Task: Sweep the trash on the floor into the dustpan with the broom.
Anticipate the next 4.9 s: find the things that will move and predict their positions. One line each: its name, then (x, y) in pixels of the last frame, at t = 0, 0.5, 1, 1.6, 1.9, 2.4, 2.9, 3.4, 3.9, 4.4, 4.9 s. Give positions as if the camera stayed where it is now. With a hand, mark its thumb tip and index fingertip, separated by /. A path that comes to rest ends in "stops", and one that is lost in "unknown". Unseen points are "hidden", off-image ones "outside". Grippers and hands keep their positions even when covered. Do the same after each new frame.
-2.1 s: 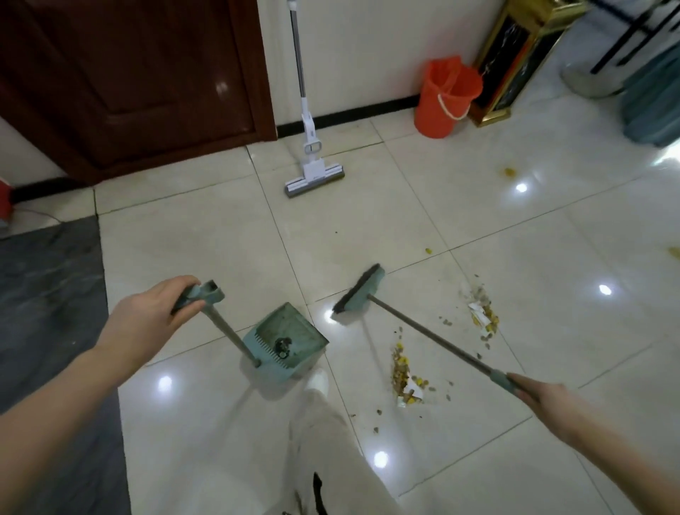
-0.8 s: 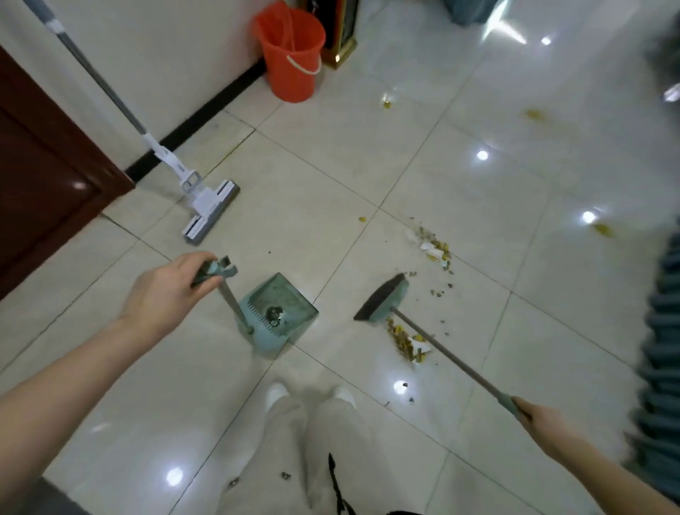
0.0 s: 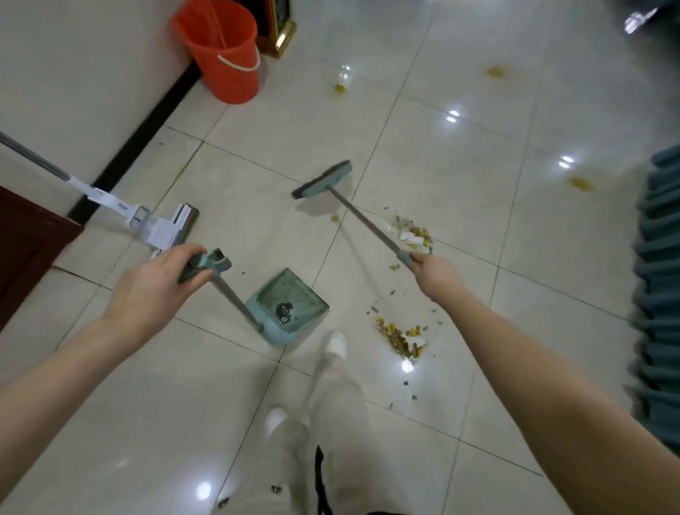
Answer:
green broom with metal handle: (324, 182) (352, 188) (378, 270) (386, 155) (395, 152) (400, 207) (384, 280) (442, 201) (450, 214) (394, 281) (406, 280)
green long-handled dustpan: (284, 309) (321, 255) (315, 290) (344, 259) (356, 229) (347, 246) (320, 288) (347, 280) (366, 261) (320, 282) (309, 295)
yellow scraps and white paper trash: (402, 340) (402, 340) (402, 340) (402, 340) (402, 340) (402, 340) (402, 338) (404, 318) (404, 318) (396, 330) (395, 317)
left hand: (211, 273)/(200, 253) (262, 240)/(258, 221) (263, 250)/(260, 231) (291, 214)/(285, 197) (305, 202)/(303, 184) (304, 210)/(304, 195) (292, 252)/(293, 236) (293, 249)/(295, 231) (304, 234)/(306, 217) (295, 246)/(296, 231) (285, 254)/(287, 239)
right hand: (411, 255)/(407, 257) (403, 267)/(395, 265) (440, 401)/(434, 397) (425, 230)/(422, 233) (423, 215)/(417, 218) (423, 308)/(417, 308) (414, 408)/(410, 409) (460, 287)/(452, 289) (447, 305)/(440, 297) (367, 398)/(364, 384) (386, 408)/(376, 416)

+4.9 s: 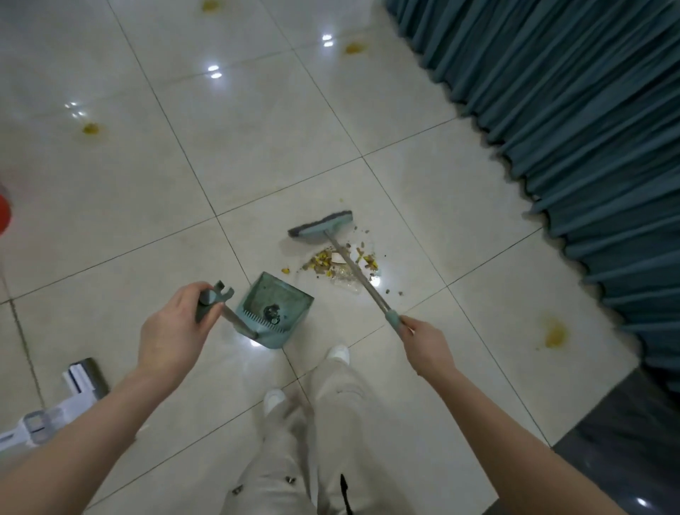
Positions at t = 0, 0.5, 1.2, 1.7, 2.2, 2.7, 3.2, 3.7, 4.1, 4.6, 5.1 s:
green broom with metal handle: (323, 226) (353, 177) (310, 272) (321, 244) (390, 232) (342, 263) (328, 251) (393, 246) (307, 229) (213, 197) (276, 199)
green long-handled dustpan: (271, 311) (290, 271) (218, 303) (188, 320) (246, 260) (216, 247) (185, 232) (224, 200) (166, 163) (121, 136) (141, 161)
yellow scraps and white paper trash: (338, 262) (338, 262) (326, 281) (331, 284) (331, 284) (318, 282) (315, 281) (315, 281) (302, 270) (263, 258) (278, 276)
left hand: (218, 304)/(206, 292) (211, 287)/(201, 272) (162, 294)/(158, 277) (117, 265)/(119, 244) (157, 224)/(165, 201) (160, 195)/(164, 180) (136, 166)/(145, 152) (163, 142)/(172, 140) (141, 133)/(153, 121) (120, 119)/(135, 110) (126, 135)/(138, 123)
right hand: (398, 318)/(397, 330) (380, 244)/(375, 247) (317, 384)/(315, 383) (333, 366)/(326, 366) (370, 317)/(367, 310) (296, 363)/(291, 364) (289, 356)/(276, 369) (344, 302)/(336, 306) (228, 267)/(229, 272) (120, 242)/(122, 248) (216, 267)/(192, 274)

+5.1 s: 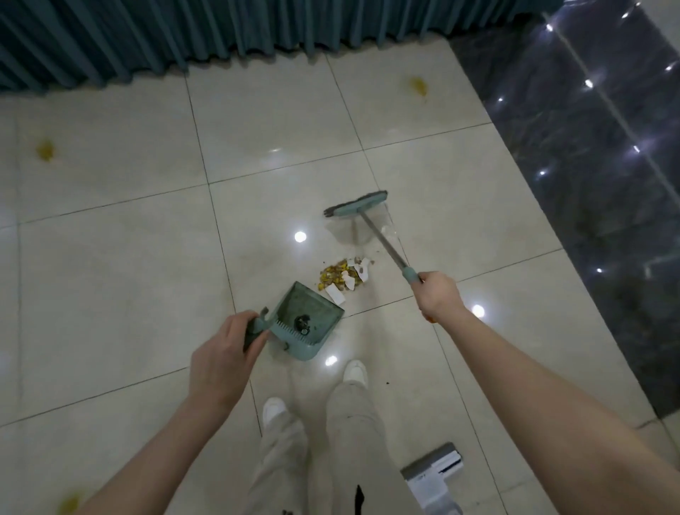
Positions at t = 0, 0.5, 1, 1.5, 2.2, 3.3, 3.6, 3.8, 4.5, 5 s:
green broom with metal handle: (358, 206) (356, 213) (351, 279) (412, 240) (357, 317) (347, 300) (331, 336) (325, 358) (387, 332) (351, 376)
green long-handled dustpan: (303, 322) (336, 301) (324, 360) (331, 354) (320, 381) (312, 387) (309, 394) (305, 403) (311, 415) (310, 421)
yellow scraps and white paper trash: (343, 277) (343, 277) (343, 277) (343, 277) (330, 299) (321, 312) (348, 318) (325, 341) (328, 336) (318, 347)
left hand: (269, 334)/(254, 321) (290, 324)/(274, 315) (284, 371)/(272, 356) (298, 369)/(281, 355) (293, 373)/(278, 361) (283, 367)/(268, 357) (280, 370)/(265, 361) (278, 373)/(263, 364) (281, 402)/(269, 390) (287, 395)/(275, 385)
right hand: (413, 272)/(417, 294) (397, 297)/(391, 296) (427, 357)/(425, 369) (437, 307)/(428, 307) (375, 436)/(372, 427) (372, 412)/(359, 399) (379, 489)/(376, 456) (399, 505)/(387, 477) (410, 441)/(404, 428) outside

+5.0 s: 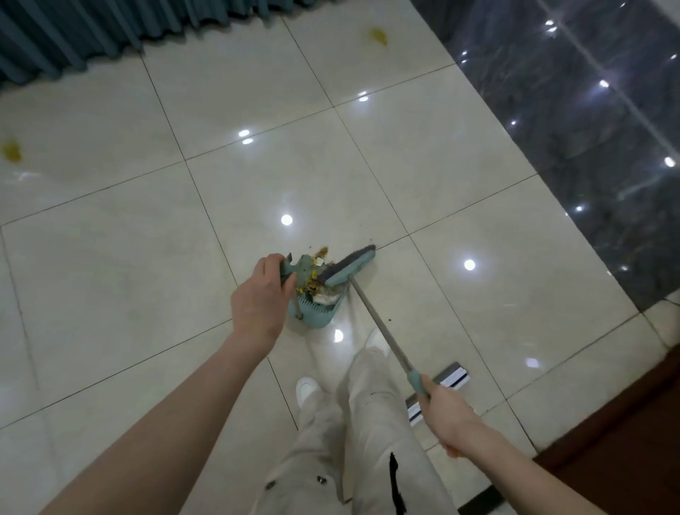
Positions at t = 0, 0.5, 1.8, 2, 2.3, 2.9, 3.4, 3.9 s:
green broom with metal handle: (348, 270) (346, 236) (353, 252) (358, 248) (340, 277) (361, 270) (374, 308) (362, 332)
green long-handled dustpan: (316, 295) (305, 307) (297, 338) (306, 334) (312, 337) (314, 363) (327, 384) (328, 400)
yellow scraps and white paper trash: (318, 284) (312, 299) (303, 333) (313, 330) (317, 333) (318, 361) (332, 385) (333, 399)
left hand: (292, 274)/(280, 268) (272, 291)/(257, 285) (264, 319)/(250, 315) (265, 330)/(251, 322) (268, 324)/(253, 315) (273, 348)/(258, 344) (292, 374)/(279, 369) (288, 382)/(274, 377)
right hand: (424, 384)/(417, 380) (418, 322)/(413, 330) (418, 333)/(416, 329) (397, 335)/(394, 329) (409, 403)/(402, 380) (461, 379)/(453, 366) (432, 426)/(425, 410) (472, 432)/(463, 432)

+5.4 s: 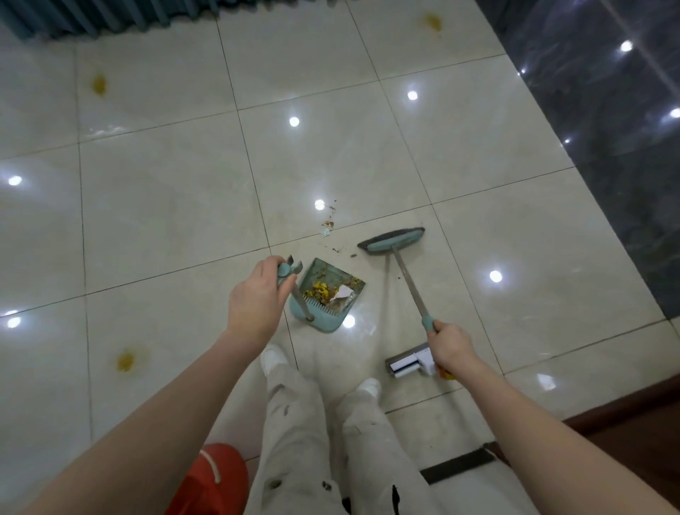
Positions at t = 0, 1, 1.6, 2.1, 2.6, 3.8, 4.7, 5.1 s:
green broom with metal handle: (392, 242) (351, 194) (326, 204) (328, 199) (328, 241) (339, 272) (336, 263) (327, 251)
green long-handled dustpan: (324, 296) (304, 280) (296, 256) (299, 266) (301, 280) (303, 305) (297, 307) (294, 310)
yellow scraps and white paper trash: (328, 293) (307, 278) (298, 254) (300, 263) (305, 276) (308, 300) (300, 304) (298, 307)
left hand: (290, 274)/(279, 267) (271, 255)/(258, 252) (278, 253)/(265, 247) (276, 252)/(265, 249) (277, 252)/(266, 249) (280, 275)/(270, 271) (268, 283)/(255, 280) (256, 284)/(242, 281)
right hand: (431, 328)/(429, 328) (403, 266)/(400, 271) (368, 302)/(366, 295) (383, 276)/(383, 278) (395, 357)/(390, 337) (426, 393)/(418, 371) (418, 376)/(414, 362) (439, 337)/(432, 330)

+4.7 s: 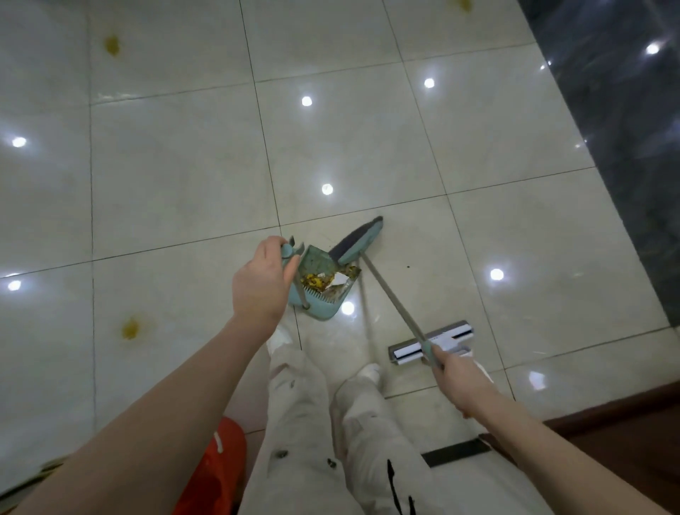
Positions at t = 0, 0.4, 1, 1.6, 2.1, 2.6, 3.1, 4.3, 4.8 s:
green broom with metal handle: (359, 243) (353, 230) (341, 243) (375, 224) (367, 274) (362, 231) (342, 289) (380, 300) (410, 274)
green long-handled dustpan: (323, 284) (320, 286) (314, 284) (323, 299) (331, 307) (323, 321) (314, 329) (340, 333) (339, 338)
yellow scraps and white paper trash: (326, 280) (324, 283) (317, 280) (326, 297) (334, 304) (326, 318) (317, 326) (343, 332) (343, 337)
left hand: (295, 256)/(282, 252) (283, 256)/(269, 253) (282, 261)/(271, 257) (287, 279)/(275, 271) (296, 286)/(283, 278) (282, 308)/(269, 303) (281, 305)/(269, 299) (304, 318)/(289, 309) (296, 329)/(282, 321)
right hand: (437, 362)/(432, 348) (464, 324)/(455, 317) (427, 358)/(421, 344) (457, 325)/(451, 326) (466, 399)/(457, 383) (435, 319)/(431, 319) (454, 397)/(443, 384) (510, 418)/(498, 396) (510, 390)/(495, 376)

